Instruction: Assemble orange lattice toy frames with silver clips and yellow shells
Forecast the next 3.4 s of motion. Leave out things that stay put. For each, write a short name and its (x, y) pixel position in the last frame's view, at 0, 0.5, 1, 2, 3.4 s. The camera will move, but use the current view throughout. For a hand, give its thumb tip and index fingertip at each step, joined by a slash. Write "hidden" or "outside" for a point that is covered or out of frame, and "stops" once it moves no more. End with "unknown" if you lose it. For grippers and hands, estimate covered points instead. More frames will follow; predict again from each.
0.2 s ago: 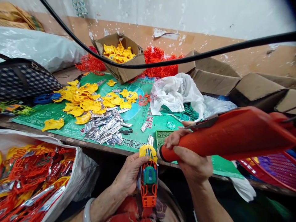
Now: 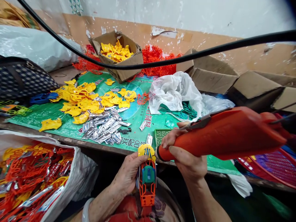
red electric screwdriver: (222, 136) (230, 120) (212, 119) (207, 120) (214, 129)
right hand: (168, 146)/(174, 136) (184, 129)/(196, 114) (177, 127)/(186, 122) (173, 128)/(179, 126) (165, 143)/(177, 127)

